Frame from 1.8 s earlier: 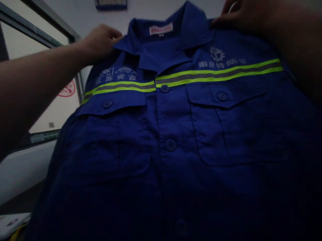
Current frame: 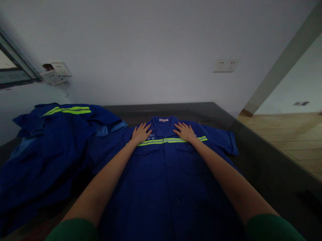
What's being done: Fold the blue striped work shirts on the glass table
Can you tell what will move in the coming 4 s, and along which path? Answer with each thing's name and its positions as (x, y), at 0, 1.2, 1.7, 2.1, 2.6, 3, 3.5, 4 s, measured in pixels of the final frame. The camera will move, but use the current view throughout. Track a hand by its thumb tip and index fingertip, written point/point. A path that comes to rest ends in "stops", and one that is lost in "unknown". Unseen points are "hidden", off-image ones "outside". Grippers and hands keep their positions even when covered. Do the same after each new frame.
blue work shirt with reflective stripe: (171, 181) hidden (171, 182) (171, 182) (172, 181) (164, 179) (166, 187) (166, 181)
pile of blue work shirts: (53, 153) (52, 150) (39, 149) (32, 150) (38, 148) stops
left hand: (151, 130)/(150, 125) (94, 135)/(98, 134) (94, 138)/(92, 130) (93, 136)/(97, 133) (128, 146)/(129, 138) (126, 141)/(125, 133) (83, 236)/(97, 203) outside

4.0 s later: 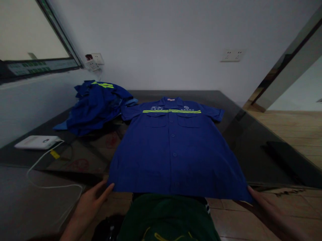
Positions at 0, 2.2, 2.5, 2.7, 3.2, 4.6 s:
blue work shirt with reflective stripe: (172, 136) (172, 138) (172, 139) (169, 139) (178, 141) (177, 141)
right hand: (245, 188)/(241, 194) (120, 122)/(122, 118) (128, 114)/(123, 111) (144, 103)/(137, 101) (174, 110)/(174, 105) (175, 114)/(175, 111)

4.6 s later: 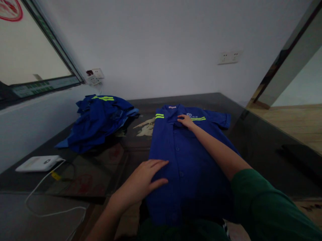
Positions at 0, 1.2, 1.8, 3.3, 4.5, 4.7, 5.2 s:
left hand: (167, 181)/(170, 163) (166, 113)/(164, 110) (170, 113)/(168, 109) (166, 111)/(164, 108) (172, 126)/(173, 121) (173, 127)/(173, 121) (167, 114)/(165, 111)
right hand: (178, 121)/(177, 117) (178, 122)/(176, 115) (181, 121)/(180, 116) (171, 126)/(169, 123) (179, 131)/(176, 127) stops

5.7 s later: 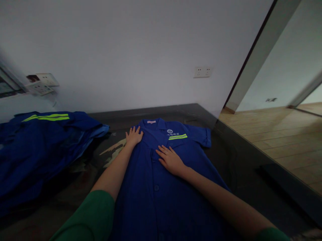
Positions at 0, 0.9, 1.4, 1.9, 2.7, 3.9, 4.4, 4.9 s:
blue work shirt with reflective stripe: (162, 182) (165, 191) (160, 180) (156, 186) (148, 201) (146, 214) (148, 185) (151, 176)
left hand: (142, 131)/(139, 127) (181, 135)/(179, 131) (204, 140)/(197, 134) unknown
right hand: (160, 159)/(156, 151) outside unknown

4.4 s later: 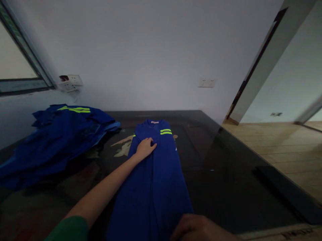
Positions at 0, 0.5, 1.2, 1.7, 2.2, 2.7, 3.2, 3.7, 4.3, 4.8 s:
blue work shirt with reflective stripe: (152, 175) (155, 168) (154, 166) (154, 168) (154, 168) (153, 169) (153, 170) (154, 170) (153, 168) (154, 167)
left hand: (156, 144)/(153, 143) (153, 143)/(153, 142) (152, 142)/(154, 140) (152, 147)/(154, 143) (154, 143)/(155, 144) (152, 147)/(153, 148) (150, 152)/(152, 149) (157, 155)/(159, 146) stops
right hand: outside (166, 122)/(163, 122) (161, 125)/(159, 124) (156, 145)/(154, 142) (156, 142)/(155, 141) (155, 144)/(155, 143) (154, 145)/(154, 145) (154, 143)/(153, 143) (161, 133)/(162, 128) (164, 123)/(163, 121)

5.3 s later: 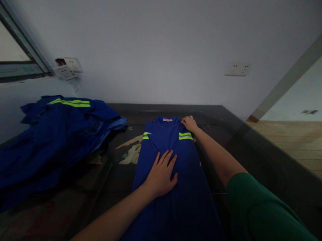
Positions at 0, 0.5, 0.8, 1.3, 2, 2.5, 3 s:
right hand: (181, 122)/(182, 123) (182, 122)/(180, 122) (182, 120)/(179, 118) (178, 128)/(183, 125) (182, 125)/(186, 120) (184, 129)/(185, 127) (188, 126)/(192, 125)

